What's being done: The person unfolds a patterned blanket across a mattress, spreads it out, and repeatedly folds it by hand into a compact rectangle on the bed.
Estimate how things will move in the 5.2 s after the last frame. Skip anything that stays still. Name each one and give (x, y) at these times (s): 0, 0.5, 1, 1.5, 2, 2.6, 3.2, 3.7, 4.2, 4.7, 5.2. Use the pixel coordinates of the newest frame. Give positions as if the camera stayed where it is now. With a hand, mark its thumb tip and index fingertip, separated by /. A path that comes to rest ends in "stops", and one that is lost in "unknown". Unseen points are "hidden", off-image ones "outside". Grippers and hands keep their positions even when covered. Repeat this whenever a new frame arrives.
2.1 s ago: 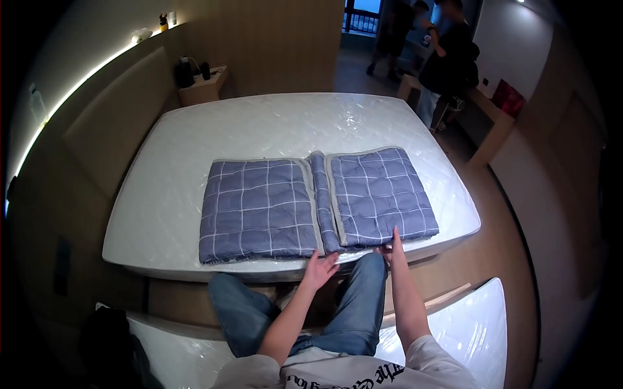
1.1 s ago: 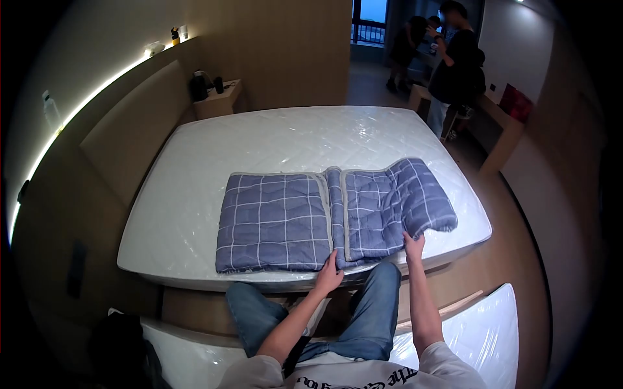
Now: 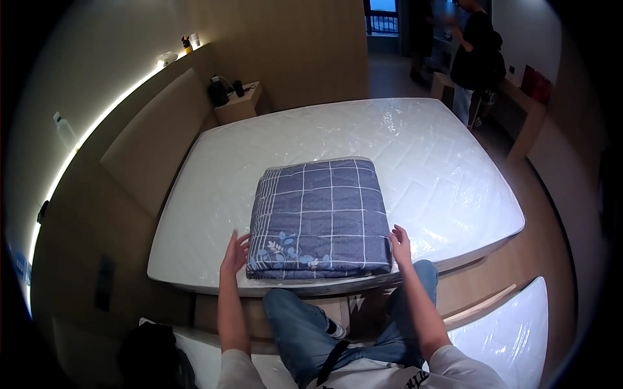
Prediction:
blue checked blanket: (319, 218) (316, 213) (314, 222) (312, 220) (310, 218) (314, 211) (314, 221) (311, 226) stops
left hand: (236, 231)/(252, 235) (252, 217)/(254, 218) (257, 206)/(253, 210) (255, 220)/(251, 226) (259, 217)/(247, 224) (261, 187)/(252, 190) (252, 281)/(244, 267) (256, 272)/(252, 268) (252, 272)/(250, 269) (249, 273)/(248, 271) (251, 272)/(246, 272)
right hand: (390, 234)/(394, 225) (384, 236)/(382, 224) (374, 265)/(383, 237) (366, 264)/(376, 240) (376, 271)/(376, 247) (376, 269)/(379, 248) (377, 259)/(377, 249) (384, 263)/(384, 250) (383, 262)/(382, 253) (385, 265)/(388, 251) (385, 271)/(386, 252)

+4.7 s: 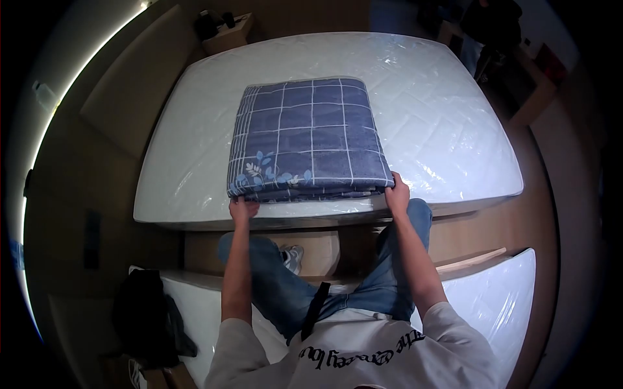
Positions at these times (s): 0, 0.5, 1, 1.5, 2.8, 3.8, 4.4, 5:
blue checked blanket: (310, 139) (308, 142) (305, 140) (306, 141) (308, 140) (325, 143) (327, 141) (332, 140)
left hand: (242, 195)/(240, 194) (244, 194)/(238, 195) (257, 194)/(266, 197) (254, 193)/(260, 196) (265, 192)/(256, 194) (341, 214)/(330, 205) (349, 185)/(355, 182) unknown
right hand: (388, 185)/(391, 171) (388, 192)/(389, 171) (377, 187)/(383, 172) (380, 181)/(389, 166) (379, 193)/(392, 175) (392, 191)/(391, 183) (375, 184)/(379, 176) (381, 183)/(380, 179)

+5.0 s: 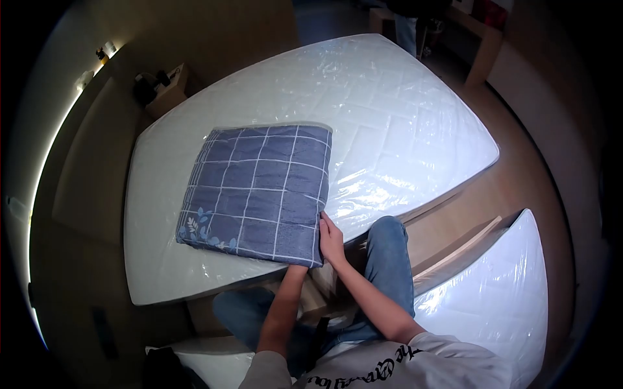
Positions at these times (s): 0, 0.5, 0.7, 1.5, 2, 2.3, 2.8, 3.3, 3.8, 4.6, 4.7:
blue checked blanket: (258, 192) (260, 190) (261, 188) (256, 196) (251, 201) (251, 200) (250, 201) (251, 198) (247, 209) (255, 202) (255, 202)
right hand: (323, 222)/(324, 214) (306, 218)/(320, 204) (309, 219)/(323, 204) (315, 223)/(320, 215) (299, 224)/(308, 217) (299, 221)/(308, 225) (315, 203)/(324, 211) (315, 181)/(326, 195) (330, 224)/(334, 223) (343, 216)/(344, 214) (342, 222)/(344, 220)

